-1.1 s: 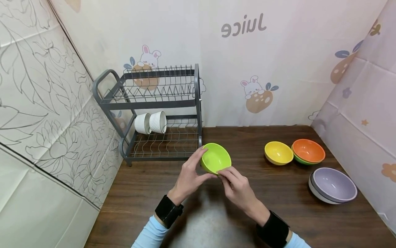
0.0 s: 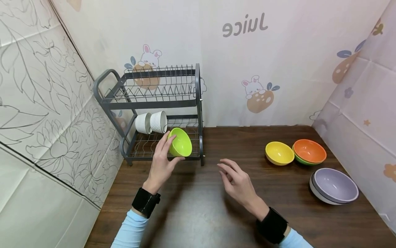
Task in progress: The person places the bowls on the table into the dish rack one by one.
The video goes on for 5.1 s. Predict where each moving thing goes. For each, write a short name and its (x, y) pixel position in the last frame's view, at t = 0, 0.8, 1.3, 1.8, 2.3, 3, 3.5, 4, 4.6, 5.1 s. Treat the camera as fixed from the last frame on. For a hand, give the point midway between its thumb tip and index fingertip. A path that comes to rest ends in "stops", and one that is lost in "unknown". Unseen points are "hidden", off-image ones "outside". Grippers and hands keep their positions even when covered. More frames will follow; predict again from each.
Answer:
lime green bowl: (180, 143) (172, 135) (173, 126) (175, 124) (176, 123) (177, 123) (177, 123) (173, 122) stops
left hand: (186, 148) (179, 137) (182, 127) (184, 124) (184, 123) (183, 123) (182, 121) (195, 152) (201, 163) (204, 164)
right hand: (225, 171) (210, 155) (209, 157) (208, 157) (208, 158) (208, 158) (208, 158) (208, 158) (254, 156) (281, 161)

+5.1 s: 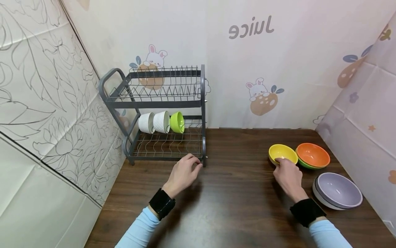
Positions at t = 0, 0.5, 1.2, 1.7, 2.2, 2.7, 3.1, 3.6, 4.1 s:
yellow bowl: (283, 154) (281, 154) (269, 149) (257, 148) (246, 146) (240, 145) (233, 144) (222, 146) (214, 145)
left hand: (207, 166) (206, 167) (206, 165) (207, 164) (212, 159) (215, 152) (221, 151) (222, 152) (217, 149)
right hand: (284, 164) (284, 165) (273, 161) (262, 160) (252, 160) (245, 158) (240, 159) (230, 163) (221, 161)

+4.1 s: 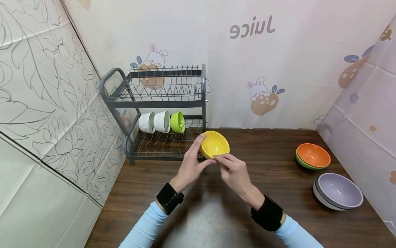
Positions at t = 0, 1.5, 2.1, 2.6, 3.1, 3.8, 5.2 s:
yellow bowl: (215, 145) (189, 123) (195, 121) (195, 121) (197, 121) (197, 122) (192, 123)
left hand: (218, 149) (199, 126) (204, 125) (204, 125) (205, 124) (205, 124) (200, 135)
right hand: (222, 161) (212, 154) stops

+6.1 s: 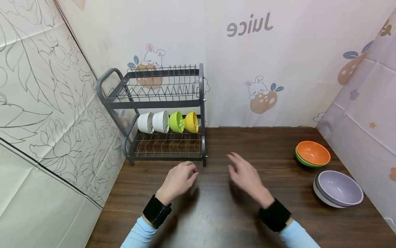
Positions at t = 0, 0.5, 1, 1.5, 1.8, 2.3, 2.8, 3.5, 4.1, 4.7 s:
lavender bowl: (340, 187) (340, 187) (340, 186) (340, 186) (340, 186) (332, 173) (310, 163) (275, 156) (252, 148) (237, 148)
left hand: (203, 175) (205, 178) (204, 180) (205, 179) (205, 179) (207, 178) (207, 177) (210, 178) (213, 176) (216, 163)
right hand: (236, 160) (317, 182) (332, 193) (335, 193) (338, 192) (331, 183) (312, 176) (279, 169) (257, 162) (243, 162)

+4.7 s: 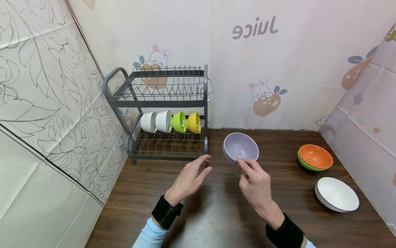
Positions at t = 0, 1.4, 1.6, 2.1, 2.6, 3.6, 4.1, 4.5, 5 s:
lavender bowl: (241, 149) (205, 154) (196, 153) (160, 143) (143, 139) stops
left hand: (218, 163) (208, 157) (200, 158) (167, 148) (151, 143) (151, 144) (153, 145) (150, 145) (148, 145)
right hand: (246, 163) (212, 171) (204, 170) (214, 162) (213, 161) (211, 161) stops

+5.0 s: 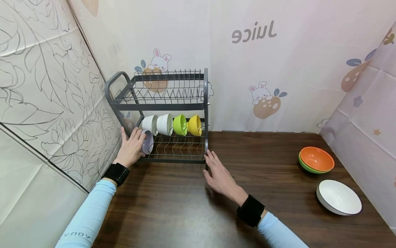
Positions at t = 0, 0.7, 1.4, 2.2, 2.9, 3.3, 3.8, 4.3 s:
white bowl with dark rim: (339, 198) (339, 198) (339, 198) (337, 197) (337, 198) (339, 197) (325, 183) (308, 175)
left hand: (149, 147) (157, 144) (210, 176) (210, 176) (212, 175) stops
right hand: (210, 163) (211, 163) (216, 169) (330, 205) (335, 213) (339, 208) (326, 196) (308, 188)

